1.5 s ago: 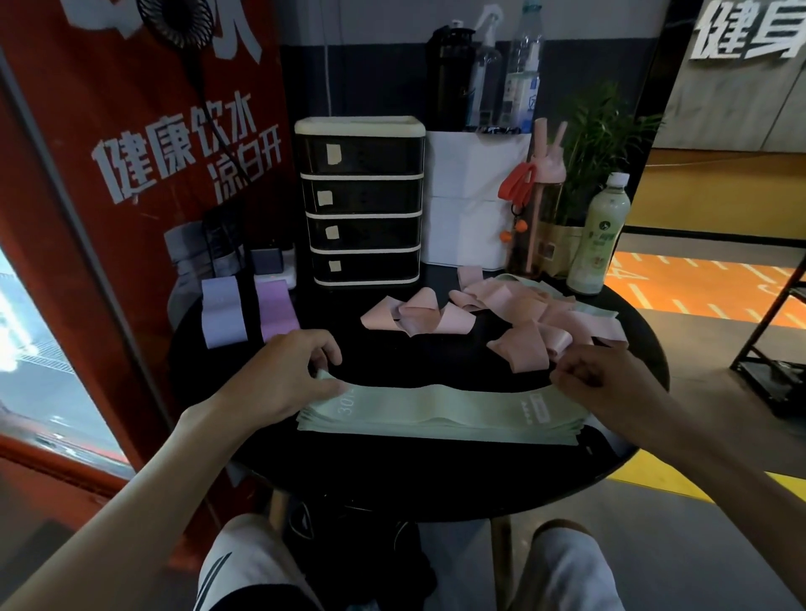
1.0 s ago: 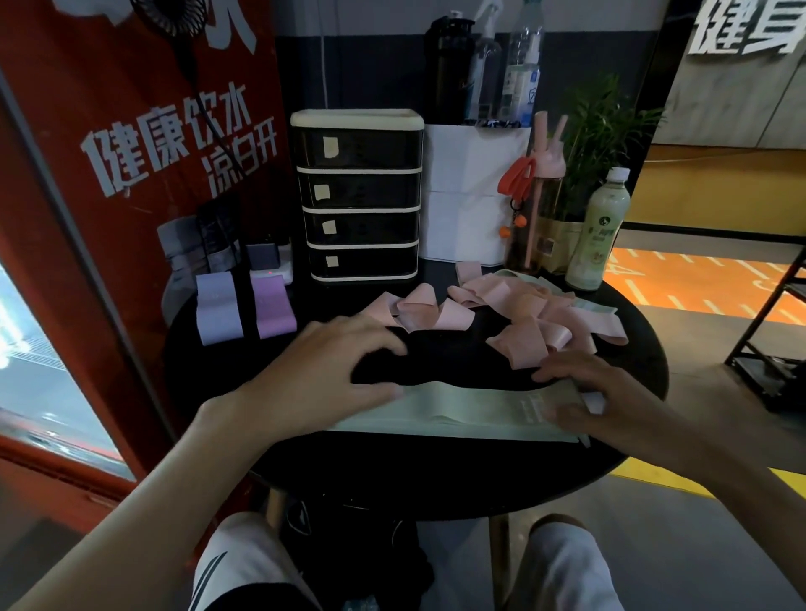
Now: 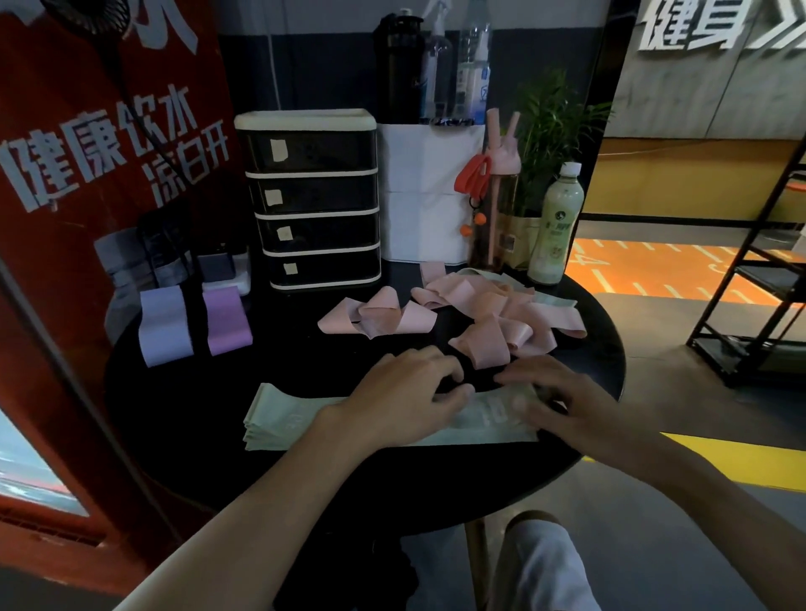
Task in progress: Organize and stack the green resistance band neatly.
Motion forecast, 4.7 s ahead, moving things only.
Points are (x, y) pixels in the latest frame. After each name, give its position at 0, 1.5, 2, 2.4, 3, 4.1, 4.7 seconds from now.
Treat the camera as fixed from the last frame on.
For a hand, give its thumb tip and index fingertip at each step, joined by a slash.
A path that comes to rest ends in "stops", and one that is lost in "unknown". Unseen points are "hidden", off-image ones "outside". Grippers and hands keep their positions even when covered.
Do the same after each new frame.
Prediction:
green resistance band: (510, 282) (519, 246) (453, 240) (422, 282) (421, 299) (396, 415) (397, 415)
left hand: (472, 387)/(463, 379) (473, 392)/(467, 384) (439, 205)/(436, 183) (435, 285)/(439, 284) (337, 322)/(345, 318) (307, 398)/(312, 396) (364, 412)/(357, 402)
right hand: (506, 404)/(493, 386) (564, 230)/(546, 208) (486, 156)/(464, 118) (473, 143)/(461, 97) (545, 231)/(537, 212) (510, 389)/(499, 393) (466, 421)/(457, 399)

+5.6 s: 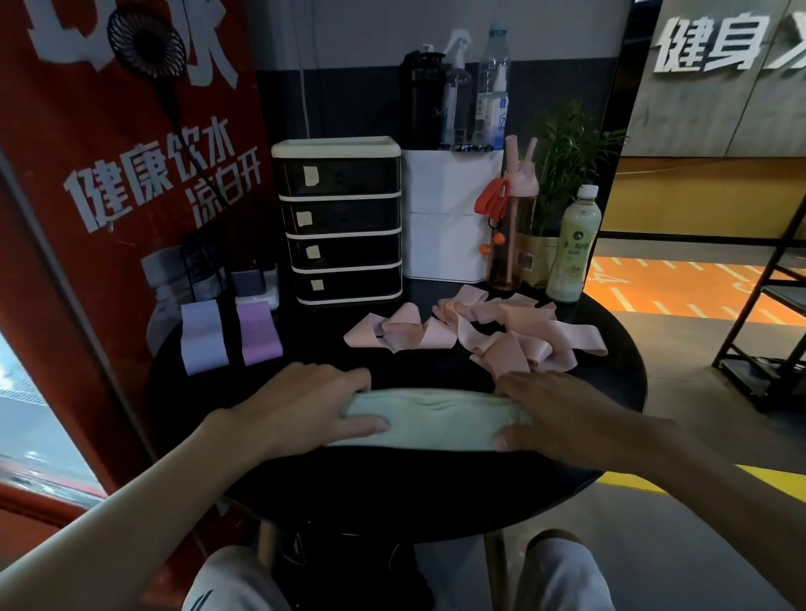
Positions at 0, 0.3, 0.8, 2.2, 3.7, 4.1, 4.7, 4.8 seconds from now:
stack of green resistance bands: (431, 420) (427, 416) (416, 411) (435, 395) (393, 295) (392, 285) (385, 328) (392, 366)
left hand: (391, 422)/(362, 401) (385, 436)/(365, 403) (367, 433)/(343, 403) (370, 326)/(341, 261) (391, 287)/(400, 290) (385, 288)/(389, 295) (382, 376)/(389, 370) (392, 419)/(402, 408)
right hand: (488, 436)/(494, 404) (487, 426)/(499, 403) (489, 422)/(486, 386) (497, 409)/(514, 392) (384, 153)/(384, 171) (371, 152)/(365, 171) (387, 257)/(404, 276) (395, 300)/(403, 322)

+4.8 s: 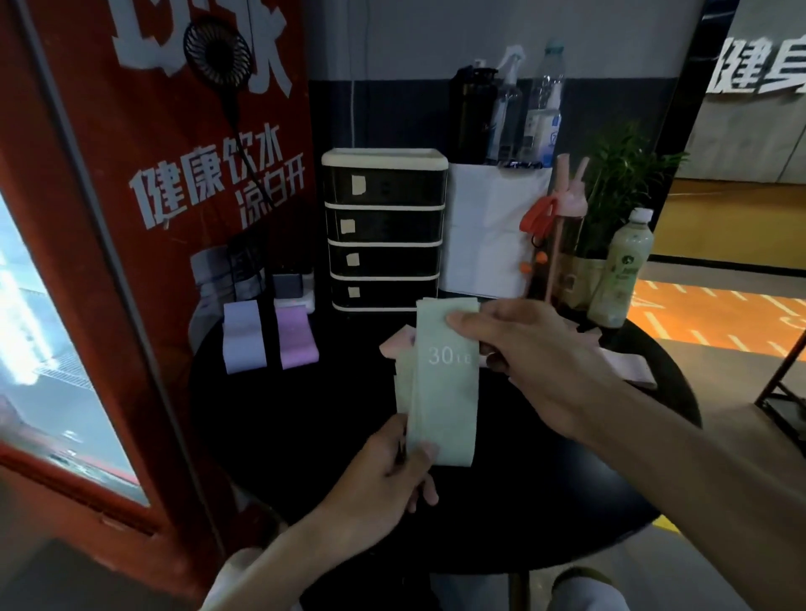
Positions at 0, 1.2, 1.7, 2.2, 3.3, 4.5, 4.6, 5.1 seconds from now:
stack of green resistance bands: (443, 388) (439, 429) (439, 434) (443, 432) (518, 443) (490, 376) (469, 361) (351, 308)
left hand: (433, 440)/(443, 430) (429, 393)/(433, 377) (440, 402)/(447, 382) (455, 411)/(432, 387) (505, 469)/(496, 415) (498, 374)/(491, 358) (476, 340)/(469, 330) (346, 270)/(346, 264)
right hand: (450, 319)/(459, 344) (426, 383)/(419, 370) (435, 391)/(427, 381) (448, 398)/(435, 361) (503, 485)/(517, 386) (476, 426)/(489, 362) (448, 393)/(443, 369) (356, 320)/(360, 322)

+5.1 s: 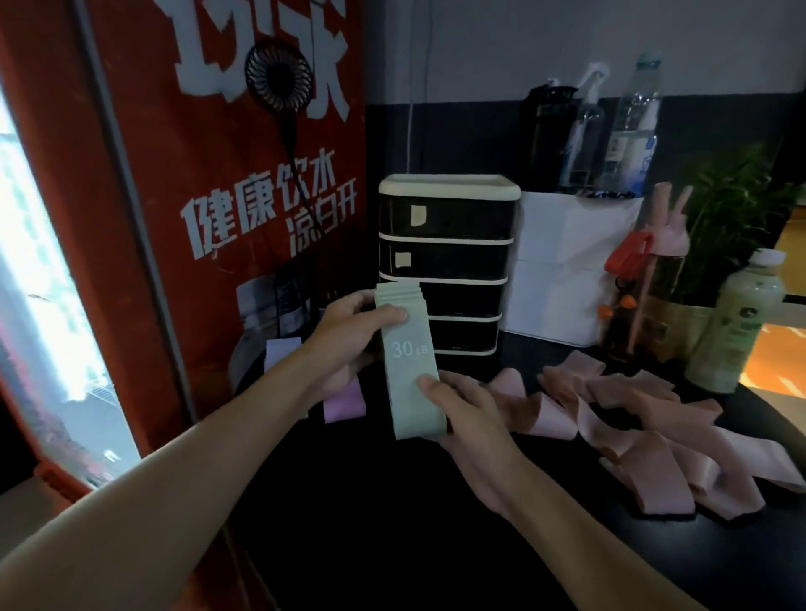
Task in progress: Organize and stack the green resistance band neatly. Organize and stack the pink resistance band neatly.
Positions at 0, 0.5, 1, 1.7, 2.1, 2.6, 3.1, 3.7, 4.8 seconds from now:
stack of green resistance bands: (409, 365) (385, 363) (391, 365) (393, 375) (395, 375) (399, 385) (406, 390) (418, 423) (418, 423)
pink resistance band: (529, 408) (529, 408) (529, 408) (529, 408) (529, 408) (529, 408) (505, 399) (520, 406) (611, 419)
left hand: (403, 314)/(401, 305) (390, 333)/(391, 330) (395, 347)/(390, 347) (394, 371)/(392, 358) (397, 369)/(396, 355) (394, 373)/(395, 371) (394, 376)/(401, 371) (495, 407)/(498, 385) (574, 275)/(584, 271)
right hand: (415, 379)/(415, 376) (398, 372)/(413, 367) (379, 401)/(393, 363) (386, 411)/(392, 367) (390, 412)/(392, 368) (456, 427)/(456, 390) (495, 427)/(486, 422) (522, 382)/(517, 394) (616, 276)/(609, 261)

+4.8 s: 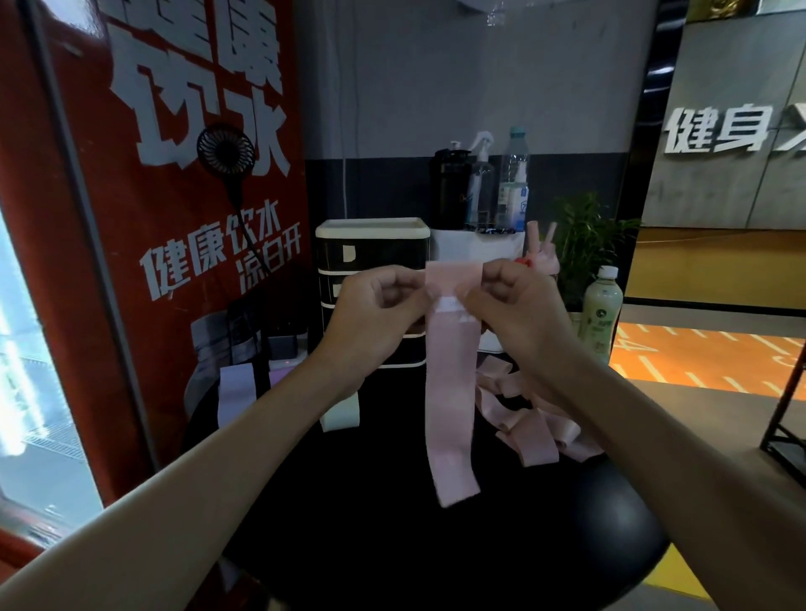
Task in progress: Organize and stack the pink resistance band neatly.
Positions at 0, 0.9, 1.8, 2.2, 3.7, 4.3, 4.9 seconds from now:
pink resistance band: (451, 378) (486, 426) (452, 519) (451, 514) (458, 520) stops
pink resistance band: (533, 437) (533, 437) (533, 437) (533, 437) (527, 432) (536, 395) (476, 389)
left hand: (432, 291)/(439, 289) (421, 466)/(426, 455) (361, 472)/(354, 461) (358, 487)/(355, 469) (483, 510)/(480, 513) (503, 405)/(497, 384) (480, 313)/(488, 326)
right hand: (460, 291)/(456, 282) (561, 338)/(560, 330) (587, 506)/(583, 495) (575, 499)/(577, 483) (529, 456)/(518, 452) (536, 340)/(514, 349) (501, 283)/(490, 279)

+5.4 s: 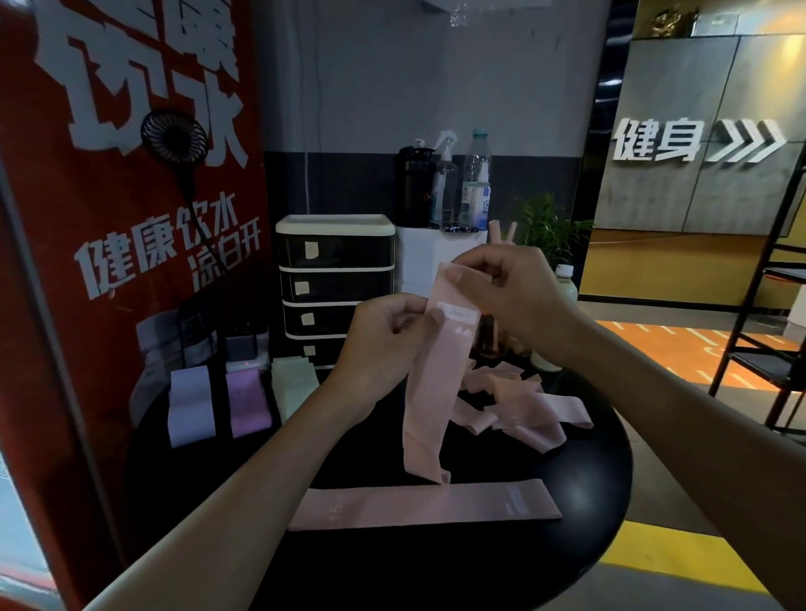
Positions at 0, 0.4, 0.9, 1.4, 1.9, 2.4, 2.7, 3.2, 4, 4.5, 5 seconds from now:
pink resistance band: (437, 374) (449, 359) (445, 391) (427, 483) (425, 508) (418, 505) (421, 506) (446, 504) stops
pink resistance band: (560, 409) (560, 409) (560, 409) (560, 409) (560, 409) (560, 409) (560, 409) (560, 409) (558, 405) (530, 396) (536, 343)
left hand: (436, 309)/(448, 310) (437, 384)/(446, 384) (375, 433)/(385, 435) (324, 456)/(305, 453) (320, 482)/(305, 475) (316, 488)/(306, 483) (316, 481)/(312, 474) (445, 521)/(443, 495) (442, 513)/(443, 502) (442, 517)/(444, 504) (470, 348)/(469, 338)
right hand: (452, 267)/(444, 271) (476, 233)/(473, 243) (541, 292)/(537, 297) (543, 445)/(543, 438) (536, 469)/(535, 464) (534, 476)/(532, 462) (530, 477)/(531, 467) (521, 494)/(523, 491) (479, 417)/(471, 406) (516, 368)/(509, 372) (534, 270)/(526, 264)

